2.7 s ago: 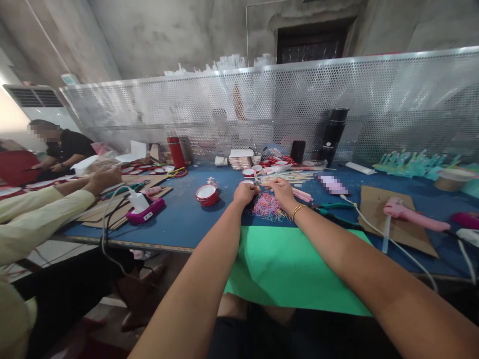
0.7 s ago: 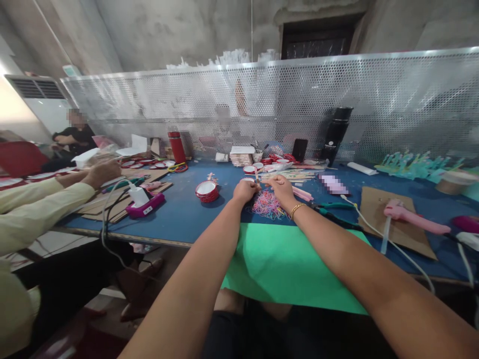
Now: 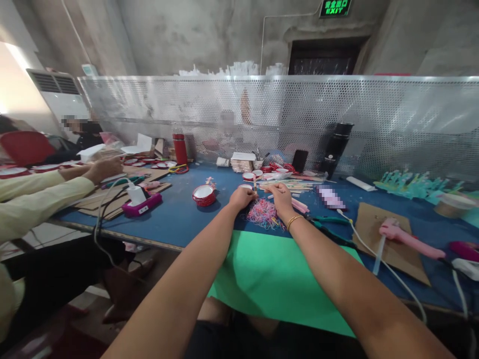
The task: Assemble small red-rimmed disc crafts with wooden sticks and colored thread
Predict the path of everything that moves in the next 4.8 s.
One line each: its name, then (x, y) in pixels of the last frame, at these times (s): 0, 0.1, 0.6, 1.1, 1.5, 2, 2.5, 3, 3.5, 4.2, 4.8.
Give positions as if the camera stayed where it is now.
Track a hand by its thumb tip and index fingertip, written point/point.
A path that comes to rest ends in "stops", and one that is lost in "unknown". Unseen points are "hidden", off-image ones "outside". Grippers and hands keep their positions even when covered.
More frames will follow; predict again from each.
left hand: (258, 196)/(255, 199) (258, 196)/(256, 199) (257, 194)/(256, 199) (256, 192)/(254, 198) (261, 185)/(257, 192) (264, 186)/(257, 191) (264, 185)/(258, 194) (266, 188)/(260, 195) (258, 200)/(256, 201) stops
right hand: (268, 186)/(269, 189) (270, 185)/(270, 188) (270, 185)/(270, 186) (271, 183)/(269, 185) (270, 184)/(267, 183) (261, 191)/(262, 186) (264, 192)/(262, 188) (264, 190)/(262, 188) (275, 179)/(267, 181) (265, 188)/(266, 192) (268, 188)/(268, 190)

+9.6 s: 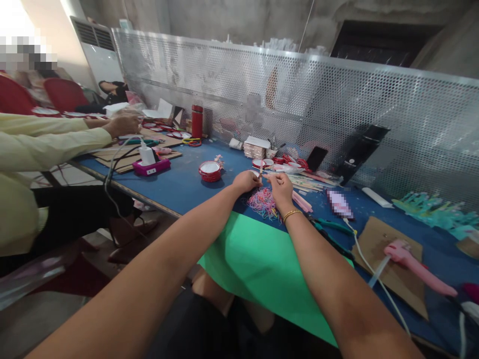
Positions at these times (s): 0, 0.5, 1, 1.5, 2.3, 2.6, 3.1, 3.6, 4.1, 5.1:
flat pink stick: hidden hidden (292, 195) (280, 186) (276, 187) (274, 186) (271, 185) (274, 189) (281, 190) (284, 193)
left hand: (261, 185)/(258, 186) (256, 176)/(255, 181) (258, 181)/(255, 184) (262, 175)/(262, 180) (263, 177)/(263, 183) (262, 177)/(262, 182) (262, 173)/(263, 176) (270, 177)/(266, 180) (268, 176)/(264, 181) (264, 176)/(261, 174)
right hand: (272, 175)/(271, 180) (282, 173)/(279, 173) (296, 180)/(295, 181) (292, 188)/(287, 189) (284, 189)/(281, 188) (280, 189)/(278, 187) (277, 189)/(276, 188) (276, 190)/(280, 195) (281, 191)/(285, 196) (360, 195)/(355, 195)

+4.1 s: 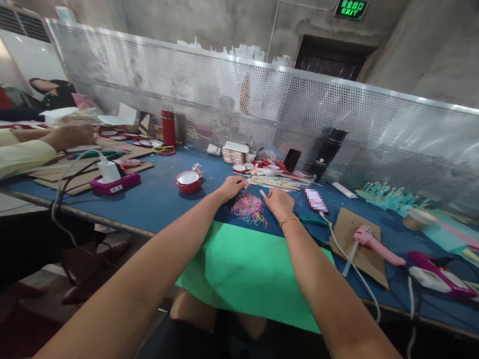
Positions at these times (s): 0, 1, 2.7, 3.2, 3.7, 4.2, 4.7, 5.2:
pink hot glue gun: (373, 242) (373, 242) hidden (265, 181) (263, 180) (267, 177) (273, 180) (270, 180)
small disc craft with stick: (247, 182) (242, 180) (244, 181) (244, 181) (244, 182) (244, 181) (252, 175) (247, 172)
left hand: (250, 183)/(247, 188) (246, 183)/(243, 181) (250, 185)/(245, 188) (250, 186)/(245, 188) (252, 186)/(247, 187) (258, 182)/(254, 183) (255, 179)/(255, 177) (249, 172)/(250, 173)
right hand: (264, 196)/(268, 200) (332, 192)/(328, 193) unknown

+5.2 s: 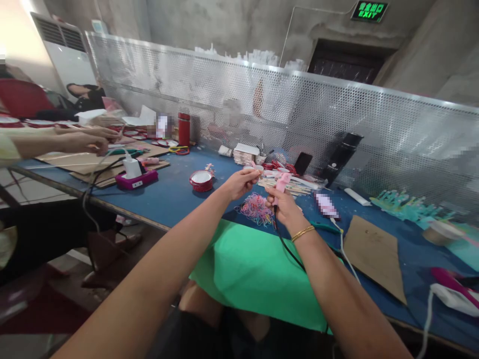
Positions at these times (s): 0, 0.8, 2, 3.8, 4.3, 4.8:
right hand: (265, 187)/(272, 188) (289, 177)/(274, 190) (282, 190)/(275, 197) stops

